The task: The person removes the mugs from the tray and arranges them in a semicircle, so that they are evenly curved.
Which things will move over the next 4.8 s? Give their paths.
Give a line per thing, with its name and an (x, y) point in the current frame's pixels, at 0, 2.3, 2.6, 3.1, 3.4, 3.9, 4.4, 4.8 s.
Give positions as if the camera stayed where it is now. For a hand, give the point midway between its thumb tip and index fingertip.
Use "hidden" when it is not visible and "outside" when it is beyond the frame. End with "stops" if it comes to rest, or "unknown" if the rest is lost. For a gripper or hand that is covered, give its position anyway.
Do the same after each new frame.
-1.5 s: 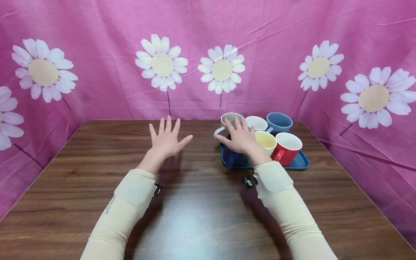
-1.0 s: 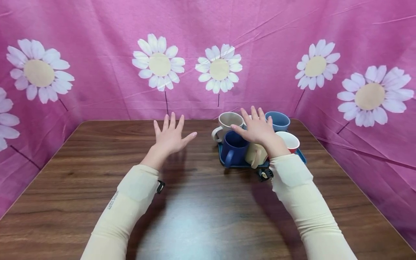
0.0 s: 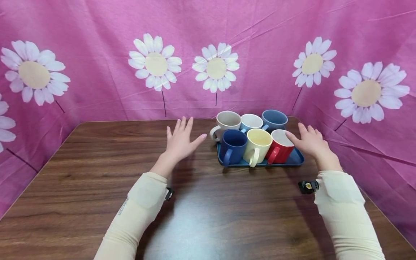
left hand: (203, 126) (237, 158) (236, 157) (234, 157) (233, 156) (232, 156) (232, 154) (229, 150)
right hand: (300, 128) (305, 151) stops

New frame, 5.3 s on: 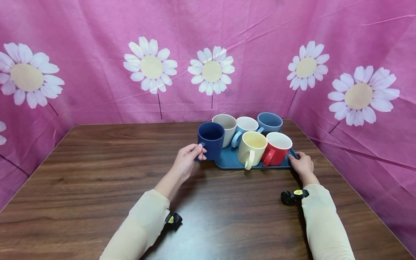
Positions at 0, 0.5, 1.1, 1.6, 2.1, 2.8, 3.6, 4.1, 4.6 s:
navy blue mug: (211, 141) (193, 136) (160, 132) (141, 133) (126, 136) (110, 133) (121, 130) (125, 130) (125, 129)
left hand: (207, 148) (187, 145) (153, 141) (133, 142) (117, 146) (100, 140) (115, 133) (120, 132) (120, 132)

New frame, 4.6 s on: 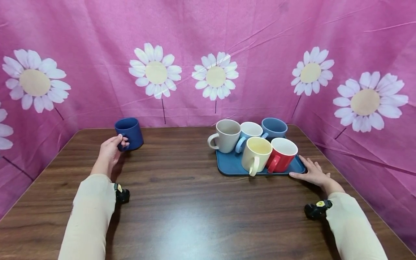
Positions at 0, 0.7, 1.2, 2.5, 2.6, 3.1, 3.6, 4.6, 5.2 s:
left hand: (125, 136) (125, 138) (126, 138) (133, 122) (142, 122) (178, 123) (199, 126) (219, 135) (222, 137)

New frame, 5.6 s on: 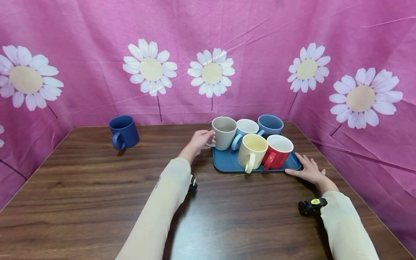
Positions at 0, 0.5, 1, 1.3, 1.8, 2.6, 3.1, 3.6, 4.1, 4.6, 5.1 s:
gray-beige mug: (224, 134) (225, 133) (212, 127) (196, 127) (174, 128) (142, 139) (107, 150) (77, 150) (77, 146) (86, 142) (92, 140)
left hand: (218, 135) (218, 135) (205, 129) (190, 129) (168, 130) (131, 143) (89, 158) (59, 160) (66, 152) (77, 146) (82, 144)

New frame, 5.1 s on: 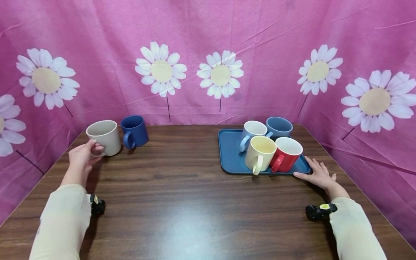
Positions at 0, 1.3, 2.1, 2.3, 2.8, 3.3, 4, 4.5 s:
left hand: (96, 142) (100, 141) (76, 141) (65, 139) (73, 129) (101, 125) (155, 129) (181, 128)

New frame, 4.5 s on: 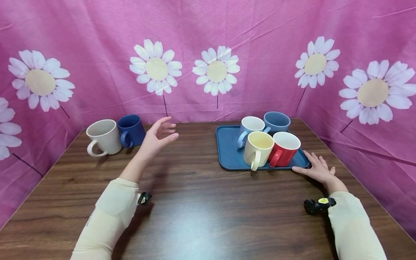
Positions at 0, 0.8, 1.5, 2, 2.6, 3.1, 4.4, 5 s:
pale yellow mug: (259, 149) (259, 149) (259, 149) (259, 149) (259, 149) (259, 149) (258, 147) (218, 136)
left hand: (177, 127) (216, 136) (248, 147) (260, 155) (265, 158) (269, 158) (262, 158) (220, 147)

